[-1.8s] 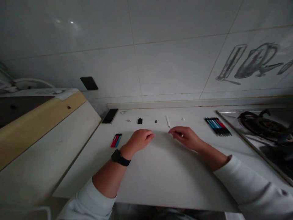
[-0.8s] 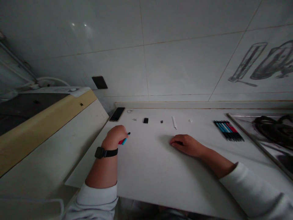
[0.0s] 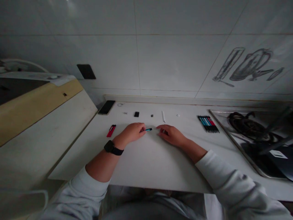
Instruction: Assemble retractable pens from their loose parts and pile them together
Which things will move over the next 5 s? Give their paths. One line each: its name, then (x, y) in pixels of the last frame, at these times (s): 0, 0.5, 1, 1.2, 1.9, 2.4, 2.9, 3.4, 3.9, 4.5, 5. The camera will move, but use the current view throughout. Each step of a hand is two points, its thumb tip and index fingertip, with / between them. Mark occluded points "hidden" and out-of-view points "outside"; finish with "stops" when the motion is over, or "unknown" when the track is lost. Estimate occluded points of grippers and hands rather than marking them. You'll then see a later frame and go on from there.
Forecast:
blue pen barrel: (147, 130) (154, 126) (148, 123) (149, 123) (150, 126) (150, 126) (151, 128) (153, 127) (162, 129) (169, 134) (169, 139)
small white click plunger: (178, 115) (178, 115) (176, 117) (176, 117) (174, 120) (159, 124) (155, 127) hidden hidden hidden hidden
left hand: (146, 132)/(145, 132) (153, 128)/(152, 125) (148, 119)/(150, 120) (149, 121)/(151, 121) (152, 125)/(152, 124) (153, 129)/(153, 127) (153, 130)/(154, 129) (153, 128)/(152, 126) (147, 122)/(148, 120) (128, 118)/(127, 112) (129, 118)/(129, 117)
right hand: (160, 134)/(156, 129) (158, 131)/(156, 129) (180, 117)/(178, 113) (181, 118)/(179, 115) (176, 121)/(174, 121) (160, 123)/(161, 122) (156, 127)/(155, 125) (155, 130)/(153, 125) (162, 130)/(159, 130) (168, 134)/(168, 133) (165, 122)/(163, 124)

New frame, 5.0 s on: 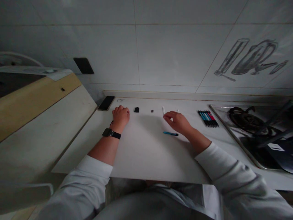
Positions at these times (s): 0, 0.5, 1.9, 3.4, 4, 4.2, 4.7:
black pen grip section: (138, 110) (138, 110) (162, 119) (160, 120) stops
silver pen tip cone: hidden hidden (149, 115) (155, 120) stops
left hand: (129, 114)/(129, 113) (131, 111)/(132, 111) (149, 113)/(147, 112) (156, 122)/(154, 121) stops
right hand: (165, 117)/(163, 119) (145, 113)/(139, 109) (162, 117)/(161, 118) (163, 121)/(160, 120) (161, 123)/(160, 118) (162, 122)/(161, 121) (162, 122)/(161, 122)

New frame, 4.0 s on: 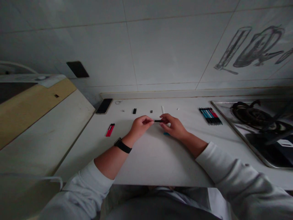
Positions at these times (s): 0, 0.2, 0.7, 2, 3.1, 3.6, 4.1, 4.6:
black pen grip section: (158, 121) (157, 121) (158, 121) (158, 123) (147, 113) (149, 113) (153, 118) (154, 120)
small pen spring: (152, 112) (152, 112) (152, 112) (152, 112) (154, 112) (157, 114) (160, 117) (158, 118)
left hand: (154, 123)/(153, 122) (153, 122)/(152, 122) (153, 123)/(153, 122) (154, 125)/(154, 121) (145, 115)/(145, 115) (146, 116)/(146, 116) (151, 120)/(152, 118) (152, 122)/(152, 119)
right hand: (161, 123)/(160, 119) (161, 122)/(160, 122) (162, 123)/(161, 122) (161, 123)/(160, 123) (158, 112)/(153, 111) (157, 111)/(157, 112) (161, 116)/(161, 115) (159, 118)/(159, 118)

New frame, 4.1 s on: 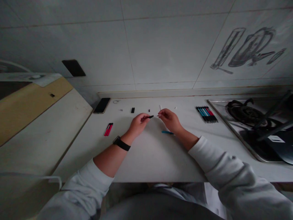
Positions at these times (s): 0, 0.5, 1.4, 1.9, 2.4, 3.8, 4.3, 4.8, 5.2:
black pen grip section: (151, 117) (152, 118) (151, 118) (151, 118) (152, 118) (152, 120) (154, 123) (151, 119) (148, 115)
white ink refill: (161, 108) (161, 108) (161, 108) (161, 108) (163, 115) (164, 118) (161, 122) (159, 117) (155, 113)
left hand: (149, 119)/(150, 117) (150, 120)/(150, 118) (150, 120)/(151, 119) (151, 120)/(152, 119) (151, 121)/(151, 119) (150, 122)/(151, 120) (153, 125)/(153, 124) (149, 120)/(150, 118) (146, 117)/(147, 116)
right hand: (158, 114)/(158, 114) (157, 117)/(157, 117) (168, 115)/(164, 113) (165, 118)/(162, 119) (163, 120)/(161, 121) (161, 119)/(159, 120) (158, 124)/(155, 122) (164, 112)/(163, 106) (165, 134)/(164, 131)

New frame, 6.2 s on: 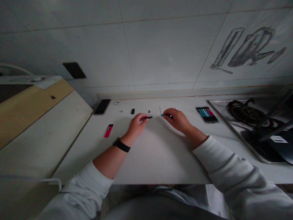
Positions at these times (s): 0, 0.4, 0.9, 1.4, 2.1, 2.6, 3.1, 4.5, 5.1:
blue pen barrel: (168, 116) (163, 121) (161, 122) stops
black pen grip section: (150, 117) (152, 120) (154, 122) stops
left hand: (147, 119)/(148, 117) (150, 122)/(151, 120) (152, 123)/(152, 125) (153, 124)/(152, 121) (149, 119)/(149, 124) (149, 118)/(150, 123) (149, 119)/(150, 122) (152, 121)/(151, 126) (152, 123)/(152, 123)
right hand: (164, 116)/(163, 116) (161, 121)/(160, 120) (159, 123)/(158, 122) stops

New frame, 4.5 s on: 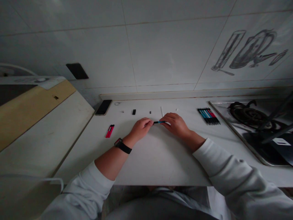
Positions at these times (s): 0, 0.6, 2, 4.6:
blue pen barrel: (162, 122) (161, 123) (178, 113) hidden
black pen grip section: (156, 122) (154, 123) (176, 120) hidden
left hand: (153, 122)/(153, 127) (153, 124)/(153, 123) (154, 123)/(156, 126) (155, 129)/(156, 130)
right hand: (161, 123)/(160, 122) (161, 124)/(159, 123) (179, 103)/(181, 103) unknown

